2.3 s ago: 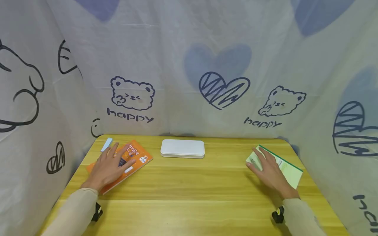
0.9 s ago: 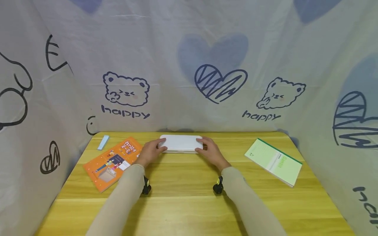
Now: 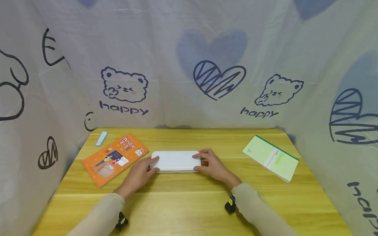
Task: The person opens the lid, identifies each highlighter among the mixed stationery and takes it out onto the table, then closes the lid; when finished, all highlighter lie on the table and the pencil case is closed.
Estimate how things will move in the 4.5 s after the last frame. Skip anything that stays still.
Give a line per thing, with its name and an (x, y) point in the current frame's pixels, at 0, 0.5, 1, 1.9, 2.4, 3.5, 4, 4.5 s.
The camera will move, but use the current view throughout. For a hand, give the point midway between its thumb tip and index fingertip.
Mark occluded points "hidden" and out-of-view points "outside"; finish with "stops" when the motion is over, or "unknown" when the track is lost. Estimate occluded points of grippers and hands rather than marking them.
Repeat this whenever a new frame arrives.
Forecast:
white pencil case: (176, 161) (168, 171) (167, 171) (165, 175) (167, 175) (167, 171) stops
left hand: (160, 160) (151, 170) (156, 167) (157, 174) (154, 168) (149, 166) (156, 167) (156, 169)
right hand: (192, 160) (186, 169) (178, 168) (175, 173) (182, 165) (188, 150) (178, 167) (175, 172)

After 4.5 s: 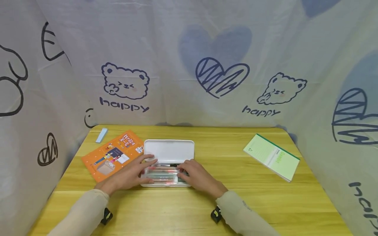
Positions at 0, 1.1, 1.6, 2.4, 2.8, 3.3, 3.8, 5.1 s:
orange highlighter: (163, 170) (167, 166) (208, 163) (211, 169) stops
right hand: (176, 170) (177, 163) (215, 162) (218, 167) (218, 167) (219, 166) (219, 166) (172, 170)

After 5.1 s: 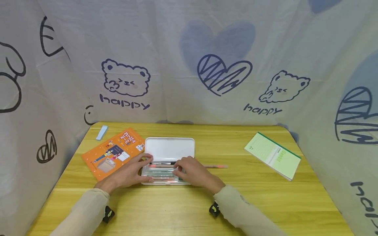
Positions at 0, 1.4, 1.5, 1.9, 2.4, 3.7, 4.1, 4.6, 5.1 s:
green highlighter: (162, 171) (208, 156) (218, 156) (240, 161) (245, 166) stops
right hand: (173, 169) (218, 156) (226, 156) (246, 160) (250, 165) (249, 158) (216, 156) (174, 172) (170, 175)

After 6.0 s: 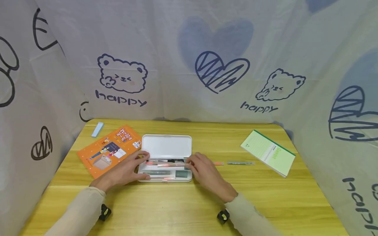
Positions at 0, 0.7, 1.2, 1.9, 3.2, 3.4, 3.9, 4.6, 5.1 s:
orange highlighter: (172, 165) (211, 172) stops
green highlighter: (157, 172) (157, 172) (157, 172) (157, 172) (157, 172) (157, 172) (157, 172) (176, 162) (233, 162)
right hand: (185, 163) (220, 170) (219, 170) (218, 169) (169, 171) (169, 171) (168, 168) (187, 160) (240, 160)

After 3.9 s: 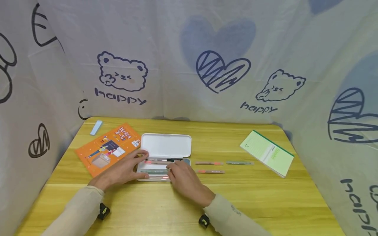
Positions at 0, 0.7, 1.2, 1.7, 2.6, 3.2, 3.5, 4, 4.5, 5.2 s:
green highlighter: (157, 171) (176, 161) (233, 162) (244, 169) (247, 172) (250, 175) stops
right hand: (168, 167) (187, 160) (240, 160) (249, 167) (248, 169) (248, 169) (247, 169) (230, 156) (189, 155) (167, 162)

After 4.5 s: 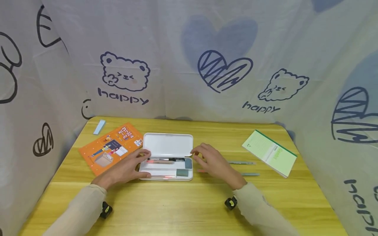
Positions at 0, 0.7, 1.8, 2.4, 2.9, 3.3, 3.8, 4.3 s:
orange highlighter: (160, 161) (160, 161) (160, 162) (211, 159) (215, 179) (213, 182) stops
right hand: (190, 154) (168, 162) (174, 158) (217, 159) (223, 177) (221, 179) stops

